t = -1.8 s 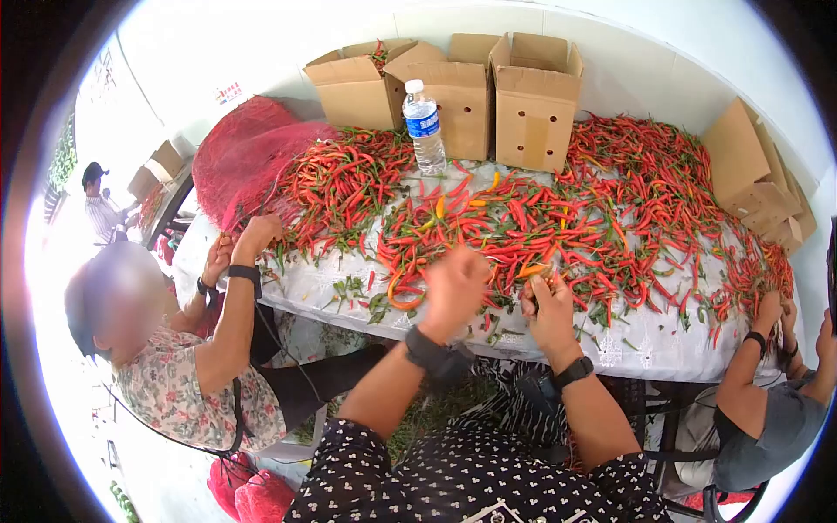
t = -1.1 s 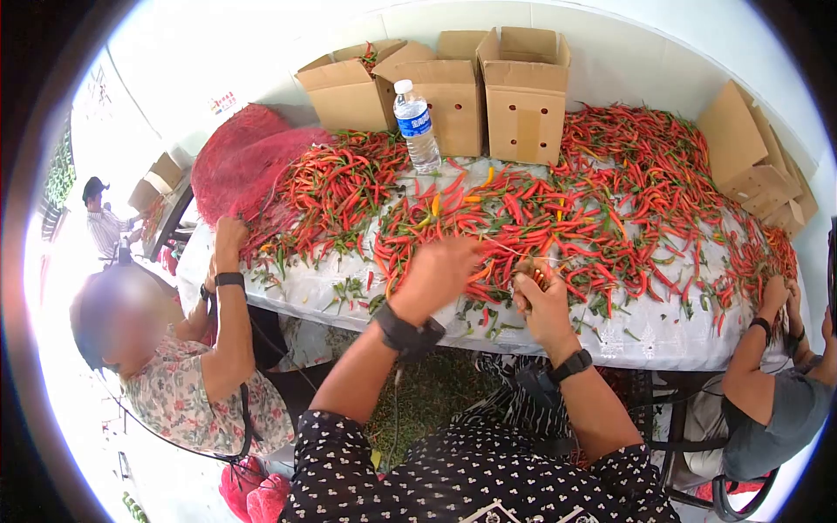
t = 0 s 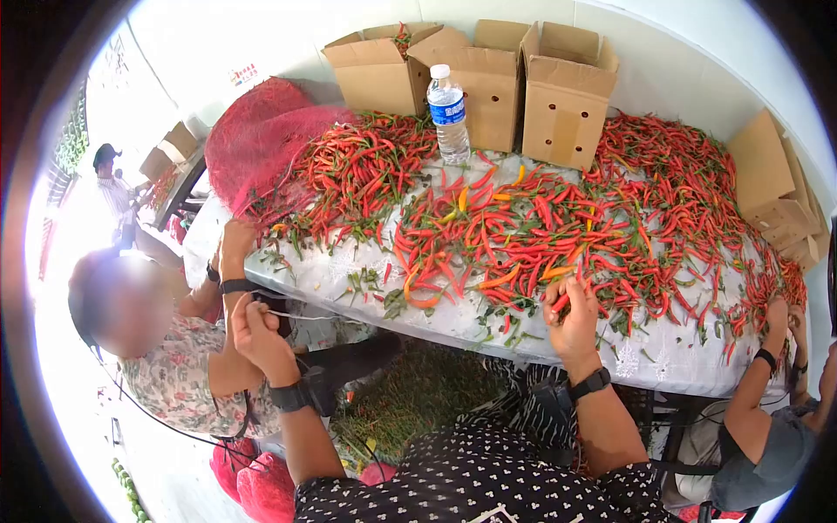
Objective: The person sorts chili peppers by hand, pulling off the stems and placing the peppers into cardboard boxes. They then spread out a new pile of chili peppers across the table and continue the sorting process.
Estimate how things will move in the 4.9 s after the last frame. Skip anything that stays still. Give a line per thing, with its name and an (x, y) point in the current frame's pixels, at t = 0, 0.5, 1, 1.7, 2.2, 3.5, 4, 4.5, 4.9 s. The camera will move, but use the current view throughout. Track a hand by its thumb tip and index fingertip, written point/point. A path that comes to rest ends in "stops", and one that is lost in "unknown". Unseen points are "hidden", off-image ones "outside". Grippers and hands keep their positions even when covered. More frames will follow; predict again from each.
red chili pepper: hidden hidden hidden hidden (494, 240) (527, 283) (533, 289) (544, 175) (543, 83)
left hand: (251, 303)/(248, 290) (356, 478)/(353, 474) (403, 216)/(400, 215) (417, 194)/(414, 194) (503, 234)/(501, 239) (530, 307)/(551, 253) (546, 284)/(542, 284) (547, 302)/(532, 307) (534, 96)/(517, 103)
right hand: (574, 278)/(564, 294) (574, 276)/(564, 294) (562, 281)/(554, 289) (558, 283)/(553, 287) (557, 282)/(552, 277) (536, 300)/(533, 287) (539, 294)/(538, 297) (556, 292)/(549, 279) (555, 290)/(549, 275)

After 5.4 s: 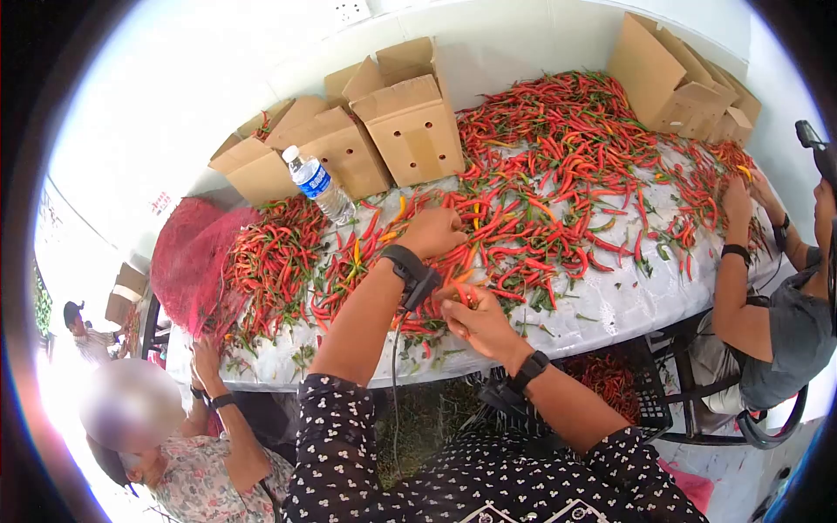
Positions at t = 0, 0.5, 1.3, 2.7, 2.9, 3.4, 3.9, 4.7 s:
handful of red chili peppers: (463, 298) (464, 295) (583, 295) (543, 286) (507, 291) (500, 320) (555, 311) (590, 295)
red chili pepper: hidden hidden hidden (431, 289) (466, 311) hidden hidden hidden
left hand: (462, 238)/(457, 230) (420, 242)/(426, 244) (414, 242)/(416, 232) (435, 266)/(446, 250) (475, 311)/(483, 277) (467, 317)/(470, 315) (477, 305)/(469, 308) (459, 237)/(466, 231)
right hand: (446, 303)/(437, 297) (451, 296)/(444, 290) (589, 277)/(585, 278) (530, 285)/(526, 280) (482, 291)/(481, 288) (480, 323)/(481, 320) (553, 296)/(548, 293) (596, 277)/(596, 281)

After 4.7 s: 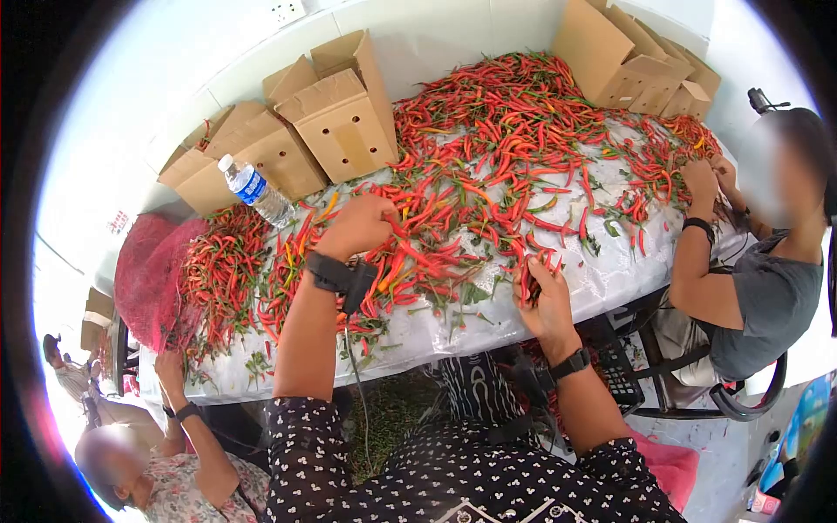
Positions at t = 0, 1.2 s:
left hand: (387, 230)/(395, 223) (451, 267)/(445, 260)

